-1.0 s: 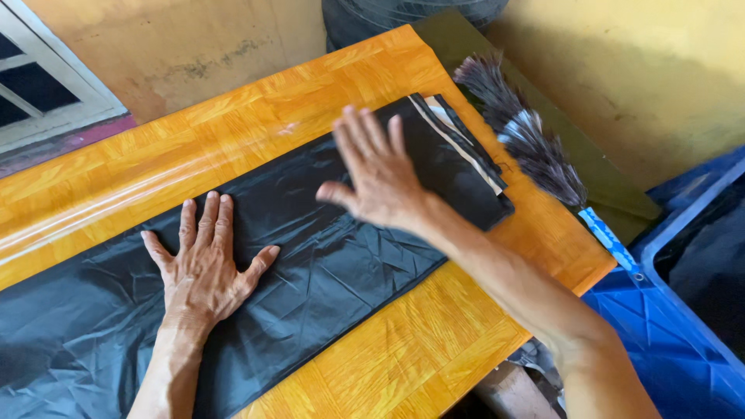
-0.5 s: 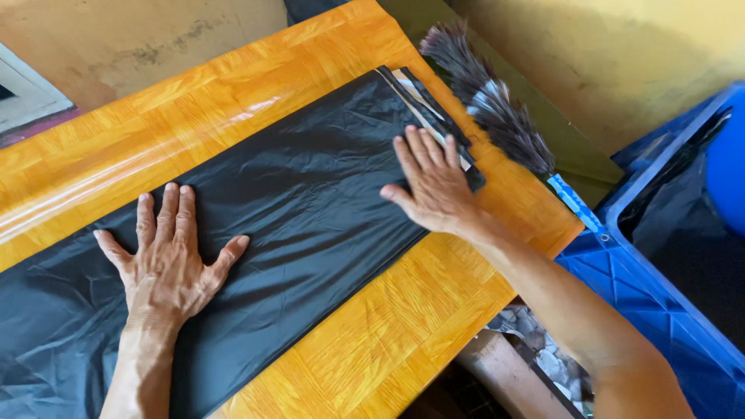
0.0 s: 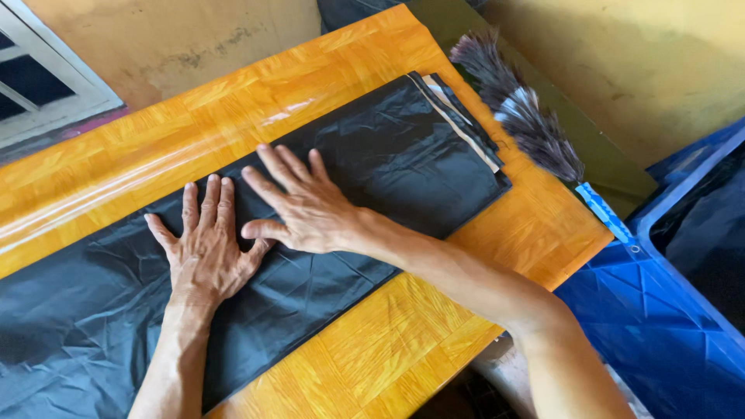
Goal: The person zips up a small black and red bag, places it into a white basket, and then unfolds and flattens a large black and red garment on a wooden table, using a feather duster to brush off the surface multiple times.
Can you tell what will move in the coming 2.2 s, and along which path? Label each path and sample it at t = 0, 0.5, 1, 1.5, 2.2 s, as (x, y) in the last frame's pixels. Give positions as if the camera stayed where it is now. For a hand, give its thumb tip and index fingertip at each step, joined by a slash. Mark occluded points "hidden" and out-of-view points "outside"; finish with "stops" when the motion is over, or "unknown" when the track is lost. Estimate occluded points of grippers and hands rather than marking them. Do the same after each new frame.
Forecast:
large black and red garment: (227, 274) (218, 283) (220, 287) (229, 279) (237, 274)
left hand: (274, 239)/(227, 187) (278, 235)/(227, 188) (276, 239)/(228, 188) (207, 228)/(173, 203) (31, 290)/outside
right hand: (251, 238)/(249, 174) (326, 137)/(353, 98) (221, 210)/(239, 153) (217, 220)/(221, 177) (212, 237)/(222, 179)

